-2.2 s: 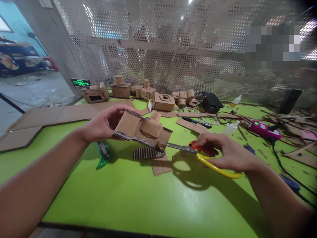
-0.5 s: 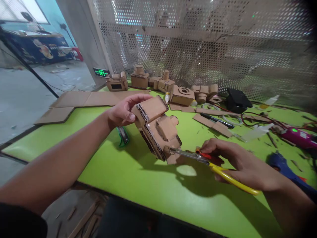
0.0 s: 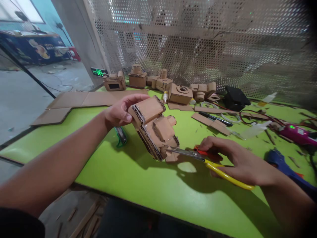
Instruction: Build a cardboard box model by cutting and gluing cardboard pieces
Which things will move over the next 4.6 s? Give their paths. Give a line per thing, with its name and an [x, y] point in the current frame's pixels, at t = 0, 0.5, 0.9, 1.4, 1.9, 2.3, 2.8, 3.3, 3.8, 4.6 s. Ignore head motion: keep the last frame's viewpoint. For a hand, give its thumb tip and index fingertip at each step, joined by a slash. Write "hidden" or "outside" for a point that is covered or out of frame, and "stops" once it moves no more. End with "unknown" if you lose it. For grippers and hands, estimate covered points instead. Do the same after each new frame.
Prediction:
cardboard camera model: [155, 128] [155, 127] [155, 128] [151, 132] [152, 141] [153, 141] [153, 131] [161, 110] [185, 124] [185, 151]
scissors with red and yellow handles: [203, 157] [203, 157] [203, 156] [200, 160] [192, 170] [191, 169] [205, 144] [198, 134] [208, 131] [208, 131]
left hand: [133, 121]/[148, 99] [133, 120]/[148, 97] [133, 121]/[148, 99] [132, 118]/[150, 101] [133, 128]/[157, 107] [136, 126]/[159, 107] [134, 118]/[152, 98] [143, 92]/[146, 86] [165, 126]/[167, 94] [190, 163]/[197, 129]

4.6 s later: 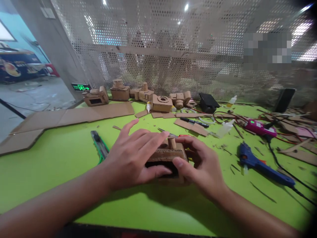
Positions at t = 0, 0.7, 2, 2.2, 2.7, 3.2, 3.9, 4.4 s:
cardboard camera model: [163, 159] [166, 160] [166, 160] [164, 165] [173, 170] [174, 168] [155, 138] [153, 144]
scissors with red and yellow handles: [179, 136] [179, 136] [179, 136] [179, 136] [179, 136] [179, 136] [181, 140] [192, 127]
left hand: [169, 169]/[171, 136] [169, 168]/[172, 137] [168, 168]/[171, 140] [163, 163]/[167, 134] [161, 216]/[172, 131] [164, 189]/[161, 135] [150, 156]/[139, 111] [150, 169]/[132, 106]
right hand: [172, 160]/[176, 142] [169, 168]/[179, 143] [174, 171]/[179, 143] [179, 202]/[179, 137] [168, 209]/[189, 144] [181, 204]/[198, 150] [192, 148]/[192, 143] [197, 134]/[198, 120]

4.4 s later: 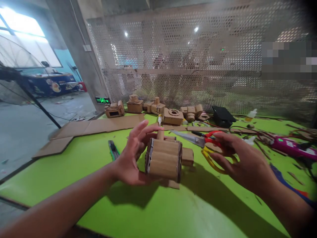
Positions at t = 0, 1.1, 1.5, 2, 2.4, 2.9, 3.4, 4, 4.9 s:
cardboard camera model: [165, 159] [169, 166] [172, 171] [173, 174] [174, 174] [172, 170] stops
scissors with red and yellow handles: [204, 143] [216, 142] [205, 155] [205, 157] [206, 158] [213, 155] [210, 156] [211, 156] [206, 151]
left hand: [161, 184]/[148, 124] [161, 202]/[152, 128] [159, 215]/[156, 131] [157, 221]/[155, 133] [157, 220]/[155, 132] [161, 199]/[155, 130] [160, 195]/[159, 137] [162, 193]/[162, 139] [162, 192]/[153, 122]
right hand: [210, 151]/[211, 136] [213, 161]/[214, 129] [209, 163]/[203, 143] [211, 162]/[202, 146] [214, 162]/[203, 149] [217, 164]/[209, 141] [213, 162]/[207, 144] [218, 159]/[210, 144] [199, 161]/[196, 147]

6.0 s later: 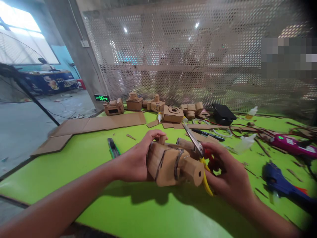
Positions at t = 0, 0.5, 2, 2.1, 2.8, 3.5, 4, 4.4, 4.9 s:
cardboard camera model: [173, 163] [173, 164] [173, 166] [174, 164] [179, 169] [186, 169] [187, 171] [186, 173] [191, 189]
scissors with red and yellow handles: [203, 155] [202, 156] [209, 155] [214, 152] [223, 139] [238, 151] [239, 151] [240, 148] [225, 151]
left hand: [164, 180]/[165, 136] [163, 182]/[167, 137] [162, 179]/[170, 141] [162, 181]/[170, 140] [161, 195]/[165, 138] [162, 176]/[170, 138] [160, 179]/[170, 141] [161, 173]/[168, 139] [162, 188]/[168, 139]
right hand: [198, 164]/[200, 147] [198, 165]/[198, 148] [221, 162]/[212, 148] [218, 158]/[216, 141] [217, 152]/[209, 138] [212, 161]/[226, 143] [212, 162]/[227, 143] [221, 167]/[226, 142] [223, 157]/[205, 147]

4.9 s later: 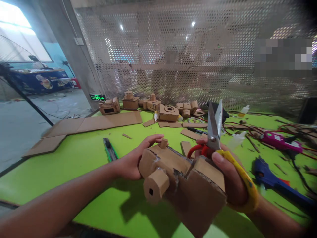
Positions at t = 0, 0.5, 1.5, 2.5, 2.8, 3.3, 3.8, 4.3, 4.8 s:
cardboard camera model: [182, 184] [177, 182] [180, 191] [180, 189] [181, 188] [181, 187] [163, 190] [171, 168] [171, 158]
scissors with red and yellow handles: [214, 147] [207, 140] [195, 153] [198, 151] [198, 152] [196, 152] [197, 151] [198, 144] [202, 140]
left hand: [155, 184]/[162, 138] [148, 181]/[153, 143] [138, 185]/[156, 146] [152, 184]/[160, 149] [153, 183]/[160, 148] [153, 183]/[161, 149] [155, 159]/[163, 146] [149, 178]/[155, 142] [152, 159]/[157, 159]
right hand: [213, 153]/[197, 144] [203, 144]/[194, 139] [201, 156]/[193, 140] [205, 154]/[199, 139] [207, 153]/[198, 140] [207, 154]/[198, 143] [199, 154]/[197, 142] [198, 149]/[197, 138] [201, 148]/[202, 136]

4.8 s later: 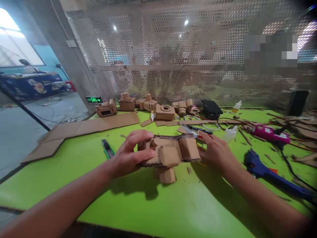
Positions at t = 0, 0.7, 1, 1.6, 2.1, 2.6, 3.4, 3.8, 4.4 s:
cardboard camera model: [167, 155] [166, 160] [166, 165] [165, 167] [167, 167] [170, 159] [174, 161] stops
scissors with red and yellow handles: [197, 137] [206, 149] stops
left hand: [149, 157]/[153, 157] [155, 166]/[162, 171] [155, 169]/[162, 175] [153, 168]/[159, 178] [153, 171]/[161, 181] [155, 166]/[164, 175] [156, 169]/[165, 178] stops
right hand: [197, 145]/[197, 133] [167, 166]/[167, 162] [166, 170]/[165, 167] [166, 177]/[167, 155] [165, 179]/[165, 168] [168, 168]/[169, 162] [168, 170]/[168, 169] [168, 172]/[168, 165] [167, 171]/[165, 169]

